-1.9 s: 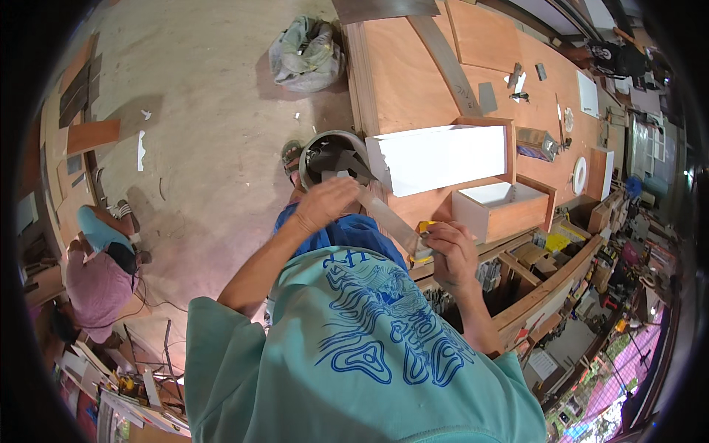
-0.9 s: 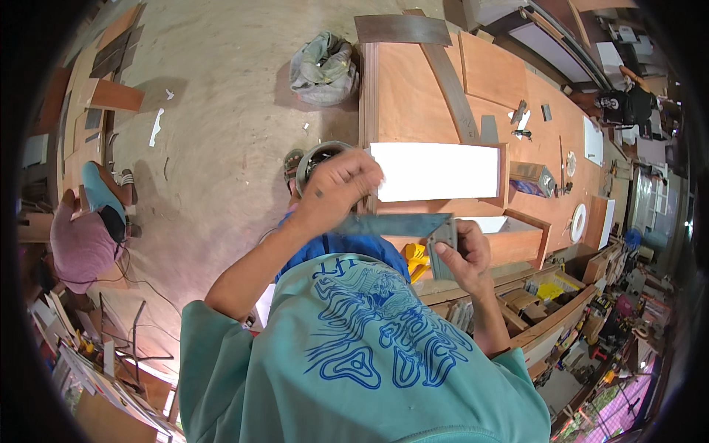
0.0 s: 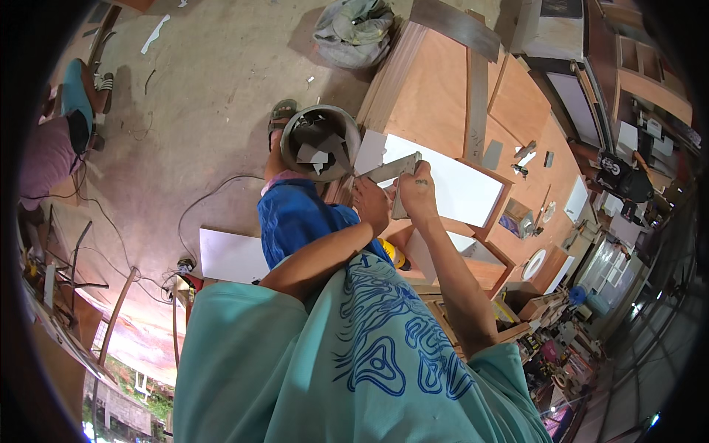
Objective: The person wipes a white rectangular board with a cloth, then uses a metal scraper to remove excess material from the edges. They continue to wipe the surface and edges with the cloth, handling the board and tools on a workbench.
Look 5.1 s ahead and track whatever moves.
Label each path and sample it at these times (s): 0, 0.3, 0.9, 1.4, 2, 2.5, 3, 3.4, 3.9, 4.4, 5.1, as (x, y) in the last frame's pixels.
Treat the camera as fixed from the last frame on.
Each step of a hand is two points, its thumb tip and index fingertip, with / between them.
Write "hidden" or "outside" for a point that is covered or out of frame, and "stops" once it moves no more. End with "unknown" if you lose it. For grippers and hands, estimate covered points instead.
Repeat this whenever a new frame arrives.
left hand: (378, 191)/(365, 181) (380, 191)/(372, 178) (380, 198)/(374, 190) (378, 196)/(372, 190) (377, 197)/(369, 191) (376, 193)/(376, 183) (383, 193)/(377, 173) (380, 200)/(376, 184) stops
right hand: (405, 176)/(410, 171) (398, 178)/(404, 175) (395, 174)/(401, 174) (400, 175)/(406, 175) (398, 161)/(400, 163) (398, 162)/(400, 162) (395, 168)/(400, 166) (396, 171)/(402, 171) (397, 174)/(403, 174) (393, 162)/(398, 156) (393, 164)/(399, 165)

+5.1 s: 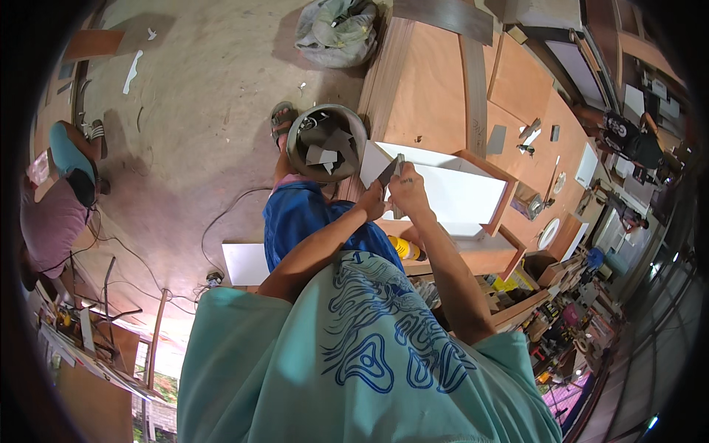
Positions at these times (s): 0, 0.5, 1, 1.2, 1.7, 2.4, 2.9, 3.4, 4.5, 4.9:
metal try square: (392, 169) (404, 191) (397, 177) (406, 188) (397, 174) (399, 169) (395, 206) (434, 195) (391, 195) (387, 200)
left hand: (387, 203)/(379, 190) (392, 206)/(381, 196) (388, 205)/(380, 193) (388, 210)/(383, 202) (392, 208)/(383, 203) (372, 190)/(361, 181) (358, 143)/(369, 147) (391, 166)/(377, 146) (392, 160)/(390, 167) (395, 173)/(384, 170)
right hand: (397, 179)/(402, 178) (406, 202)/(410, 202) (399, 186)/(402, 184) (407, 197)/(412, 196) (401, 181)/(400, 183) (408, 183)/(407, 176) (429, 227)/(462, 201) (455, 205)/(458, 193) (399, 215)/(398, 212) (391, 224)/(392, 220)

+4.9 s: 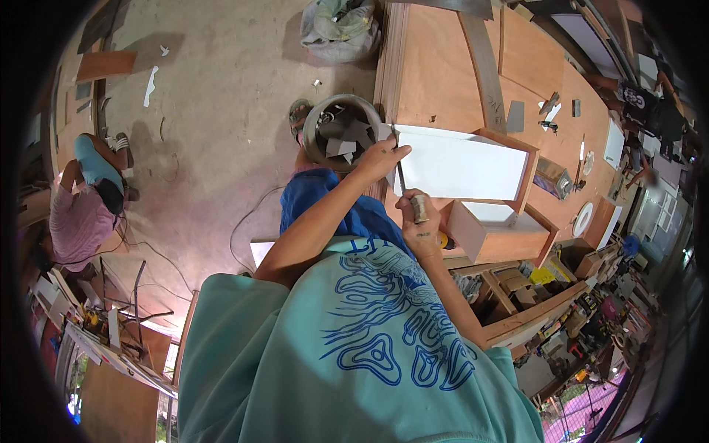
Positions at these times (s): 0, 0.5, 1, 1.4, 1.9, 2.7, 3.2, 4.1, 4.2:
metal try square: (401, 177) (398, 186) (400, 184) (395, 190) (418, 171) (395, 188) (421, 171) (394, 179) (406, 193)
left hand: (408, 150)/(398, 150) (410, 150)/(390, 141) (413, 150)/(390, 138) (412, 154)/(389, 139) (387, 173)/(387, 162) (385, 181)/(391, 172) (413, 183)/(397, 166) (391, 184)/(407, 150) (381, 179)/(397, 147)
right hand: (405, 199)/(405, 196) (401, 204)/(403, 201) (402, 204)/(404, 200) (397, 211)/(398, 205) (428, 199)/(429, 195) (409, 205)/(410, 204) (439, 197)/(441, 190) (414, 232)/(413, 221) (421, 228)/(421, 215)

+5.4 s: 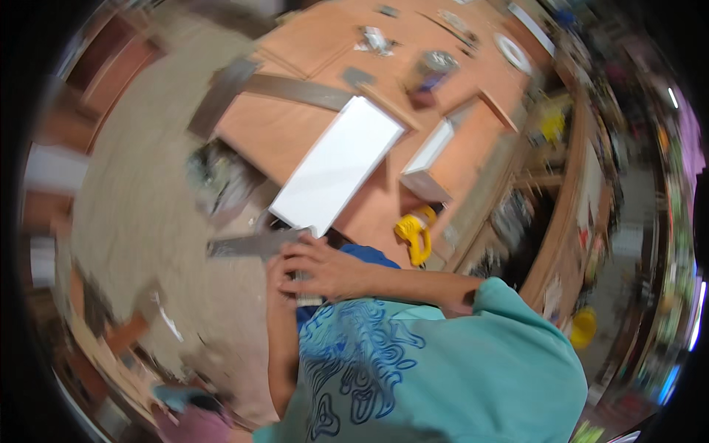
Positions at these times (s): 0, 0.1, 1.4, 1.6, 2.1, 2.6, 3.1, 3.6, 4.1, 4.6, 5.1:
metal try square: (277, 244) (250, 256) (300, 273) (298, 278) (399, 259) (462, 242) (450, 222) (378, 205) (337, 134) (345, 124) (345, 127)
beige cloth rag: hidden (553, 274) (553, 274) (553, 274) (553, 274) (553, 268) (492, 241) (437, 129) (437, 160) (403, 69) (401, 67)
metal solvent can with blue label: (430, 75) (430, 75) (430, 75) (430, 75) (430, 75) (430, 75) (430, 75) (430, 75) (430, 75) (407, 56) (407, 63)
left hand: (262, 251)/(282, 241) (264, 255)/(283, 249) (312, 296)/(298, 294) (317, 301)/(300, 304) (416, 287)/(398, 279) (478, 266)/(463, 249) (465, 259)/(450, 245) (392, 247)/(372, 236) (343, 156)/(328, 156) (353, 152)/(339, 141) (352, 154)/(339, 146)
right hand: (312, 294)/(283, 287) (320, 282)/(295, 267) (393, 341)/(390, 344) (452, 321)/(452, 320) (546, 282)/(553, 278) (541, 269)/(547, 264) (485, 245)/(481, 237) (437, 145)/(436, 137) (448, 169)/(439, 170) (409, 60)/(410, 61) (407, 62)/(410, 61)

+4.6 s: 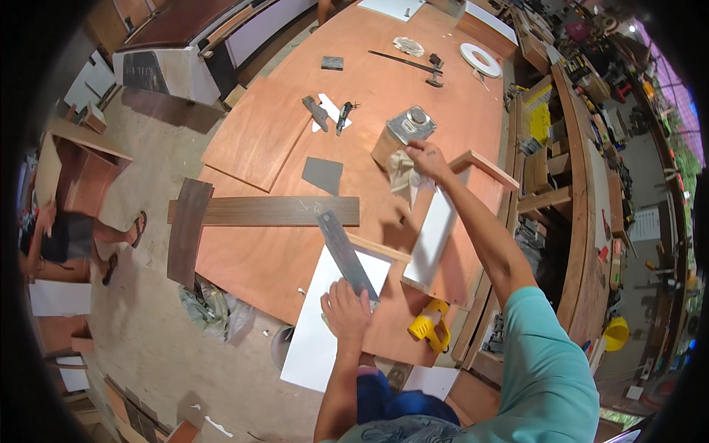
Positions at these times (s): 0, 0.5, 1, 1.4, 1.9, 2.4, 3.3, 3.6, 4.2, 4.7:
beige cloth rag: (405, 174) (400, 157) (405, 170) (484, 233) (515, 418) (492, 396) (423, 434) (395, 435) (357, 425) (391, 438)
metal solvent can with blue label: (403, 137) (404, 138) (397, 156) (442, 187) (444, 378) outside outside outside (212, 370) (229, 307)
left hand: (364, 291)/(345, 283) (364, 295)/(348, 289) (364, 291)/(349, 284) (375, 286)/(342, 271) (453, 410)/(421, 422) outside outside outside (221, 385)/(173, 373) (238, 315)/(202, 301)
right hand: (408, 149)/(408, 145) (403, 140)/(407, 135) (409, 155)/(415, 152) (487, 179)/(487, 185) (518, 369)/(501, 369) (498, 367)/(481, 361) (438, 412)/(417, 411) (408, 409)/(386, 408) (415, 380)/(382, 373) (426, 399)/(405, 390)

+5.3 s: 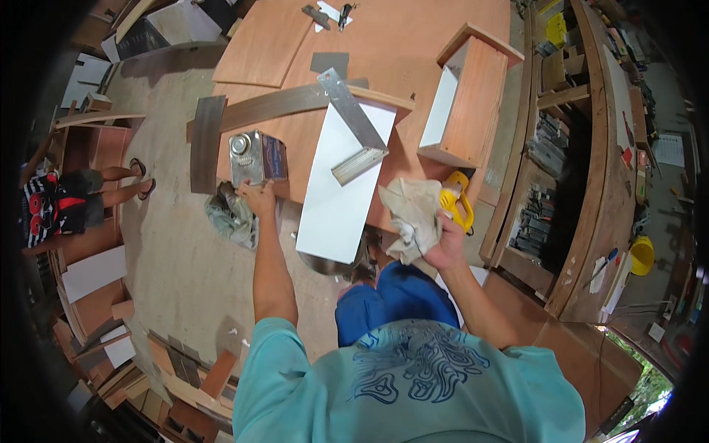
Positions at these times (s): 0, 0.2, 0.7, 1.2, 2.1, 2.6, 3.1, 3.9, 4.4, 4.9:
metal try square: (358, 120) (358, 120) (358, 120) (358, 120) (358, 120) (358, 120) (358, 120) (358, 120) (358, 120) (356, 104)
beige cloth rag: (412, 217) (394, 211) (335, 271) (325, 264) (309, 253) (303, 247) (322, 253) (323, 256) (335, 233) (322, 165)
left hand: (271, 179)/(246, 182) (288, 203)/(277, 203) (332, 293)/(327, 267) (335, 263)/(340, 259) (321, 245)/(339, 253) (314, 241)/(331, 246) (332, 246)/(344, 253) (345, 248)/(349, 251) (366, 239)/(350, 231) (340, 187)/(336, 179)
right hand: (442, 210)/(418, 195) (421, 206)/(395, 194) (355, 261)/(344, 251) (344, 211)/(339, 194) (326, 214)/(311, 190) (327, 212)/(312, 190) (328, 214)/(313, 191) (326, 214)/(312, 191) (328, 212)/(311, 191) (362, 123)/(370, 96)

